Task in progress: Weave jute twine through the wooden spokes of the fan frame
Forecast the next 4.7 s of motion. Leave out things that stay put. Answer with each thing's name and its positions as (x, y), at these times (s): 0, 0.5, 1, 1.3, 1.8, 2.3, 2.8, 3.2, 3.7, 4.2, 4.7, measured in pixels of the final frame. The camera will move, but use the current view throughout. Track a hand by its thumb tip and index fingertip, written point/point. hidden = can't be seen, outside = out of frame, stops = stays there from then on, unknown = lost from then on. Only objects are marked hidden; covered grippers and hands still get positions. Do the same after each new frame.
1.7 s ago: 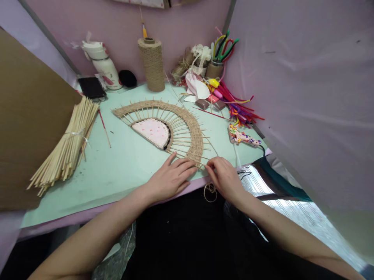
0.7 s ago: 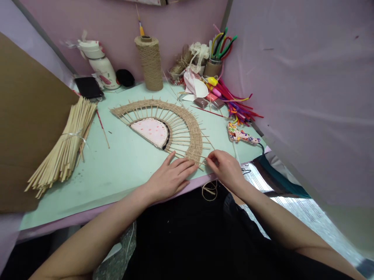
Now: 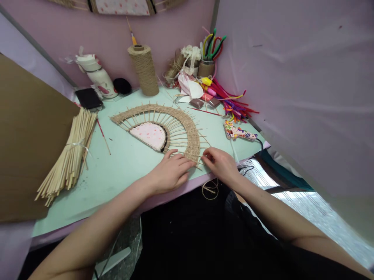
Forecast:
jute twine strand: (208, 145) (209, 146) (211, 147) (214, 152) (215, 153) (213, 149) (208, 145) (208, 144) (208, 144) (211, 155) (205, 143)
left hand: (188, 172)/(197, 166) (189, 163)/(200, 167) (189, 165)/(200, 167) (190, 165)/(200, 166) (189, 165)/(200, 168) (191, 169)/(200, 168) (186, 172)/(199, 170) (185, 169)/(197, 168) (190, 166)/(201, 164) (190, 171)/(201, 167) (188, 177)/(198, 172)
right hand: (204, 157)/(204, 158) (204, 157)/(205, 158) (206, 160)/(206, 161) (210, 168)/(206, 168) (211, 171)/(206, 171) (208, 162)/(207, 163) (201, 155)/(200, 156) (201, 155)/(201, 157) (203, 154)/(204, 155) (213, 156)/(214, 158) (204, 150)/(206, 151)

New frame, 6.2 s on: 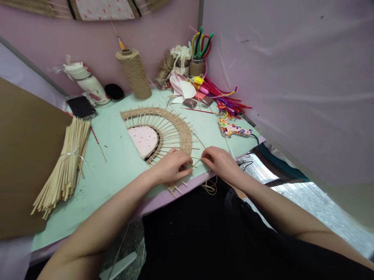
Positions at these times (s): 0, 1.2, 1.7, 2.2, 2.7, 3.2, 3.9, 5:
left hand: (192, 170)/(190, 168) (194, 164)/(191, 164) (191, 168)/(190, 170) (187, 163)/(191, 163) (183, 159)/(188, 156) (182, 162)/(189, 159) (183, 167)/(192, 165) (182, 172)/(190, 172)
right hand: (203, 158)/(204, 160) (204, 159)/(204, 162) (202, 153)/(200, 155) (206, 160)/(205, 157) (199, 152)/(199, 154) (196, 149)/(195, 151) (196, 152)/(197, 153) (203, 149)/(203, 152)

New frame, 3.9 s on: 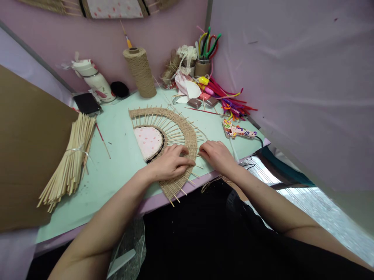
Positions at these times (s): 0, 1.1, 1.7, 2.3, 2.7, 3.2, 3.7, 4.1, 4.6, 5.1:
woven semicircular fan frame: (165, 140) (167, 141) (167, 143) (168, 145) (145, 151) (142, 171) (137, 172) (133, 173) (133, 172) (138, 173)
jute twine strand: (205, 138) (206, 145) (204, 134) (209, 134) (203, 134) (198, 140) (194, 141) (194, 142) (193, 139) (195, 138)
left hand: (187, 166)/(196, 165) (186, 171)/(194, 172) (177, 160)/(185, 157) (153, 144)/(153, 140) (120, 144)/(118, 142) (113, 162)/(116, 155) unknown
right hand: (200, 152)/(201, 153) (207, 149)/(207, 152) (201, 145)/(199, 145) (201, 146)/(198, 146) (186, 153)/(185, 154) (185, 182)/(178, 172) (187, 168)/(196, 169) (192, 163)/(199, 168) (192, 161)/(191, 164) (192, 158)/(193, 162)

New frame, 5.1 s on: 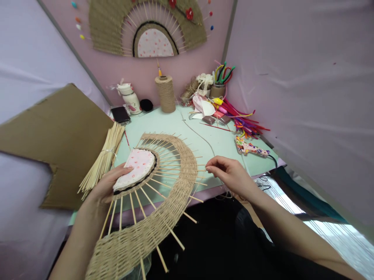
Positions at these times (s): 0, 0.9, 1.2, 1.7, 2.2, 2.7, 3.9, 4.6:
woven semicircular fan frame: (157, 176) (176, 139) (166, 136) (163, 131) (163, 131) (160, 131) (155, 147) (156, 151)
jute twine strand: (212, 149) (226, 193) stops
left hand: (133, 170)/(135, 162) (163, 152)/(163, 143) (157, 153)/(153, 143) (157, 154)/(150, 143) (158, 154)/(152, 144) (155, 154)/(148, 142) (163, 150)/(150, 128) (153, 145)/(152, 135)
right hand: (207, 167)/(207, 170) (197, 136)/(195, 137) (220, 119)/(217, 117) (204, 120)/(209, 116) (207, 117)/(210, 114) (214, 131)/(208, 126) (169, 180)/(163, 155) (159, 158)/(159, 146)

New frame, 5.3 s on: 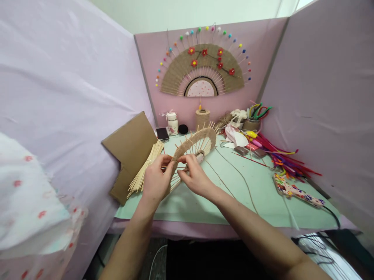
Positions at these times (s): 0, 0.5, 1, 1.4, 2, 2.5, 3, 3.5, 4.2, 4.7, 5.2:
jute twine strand: (225, 185) (231, 195) (235, 197) (228, 194) (215, 184) (214, 186) (214, 188) (214, 188) (216, 190) (221, 194) (223, 196)
floral patterned glue gun: (293, 191) (293, 191) (290, 187) (252, 166) (186, 161) (182, 163) (182, 162) (182, 162) (183, 163) (258, 165) (272, 183)
left hand: (174, 162)/(173, 161) (167, 154)/(166, 153) (167, 154)/(166, 153) (165, 154)/(166, 155) (165, 155)/(164, 148) (164, 156)/(164, 149) (163, 157)/(163, 149) (163, 157)/(162, 148) (163, 157)/(162, 148) (161, 157)/(161, 148) (161, 160)/(161, 146)
right hand: (181, 171)/(177, 163) (256, 174)/(250, 171) (291, 194)/(287, 186) (237, 177)/(233, 173) (182, 168)/(187, 178) (178, 169)/(183, 178) (178, 169)/(184, 181) (177, 169)/(182, 180) (178, 170)/(184, 181) (251, 174)/(254, 171) (271, 181)/(271, 170)

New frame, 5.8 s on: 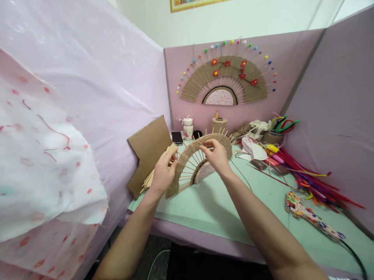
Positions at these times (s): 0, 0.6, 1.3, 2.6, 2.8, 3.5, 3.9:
woven semicircular fan frame: (199, 162) (200, 161) (201, 160) (201, 159) (200, 159) (195, 155) (189, 166)
jute twine strand: (196, 148) (198, 143) (201, 139) (230, 175) (235, 185) (265, 192) (289, 0)
left hand: (176, 161)/(180, 148) (177, 162)/(179, 148) (180, 158)/(181, 152) (201, 138)/(199, 134) (202, 136)/(201, 138) (192, 129)/(191, 131) (188, 136)/(187, 139)
right hand: (200, 145)/(203, 143) (207, 138)/(206, 141) (208, 135)/(208, 138) (206, 135)/(207, 137) (211, 145)/(212, 145) outside unknown

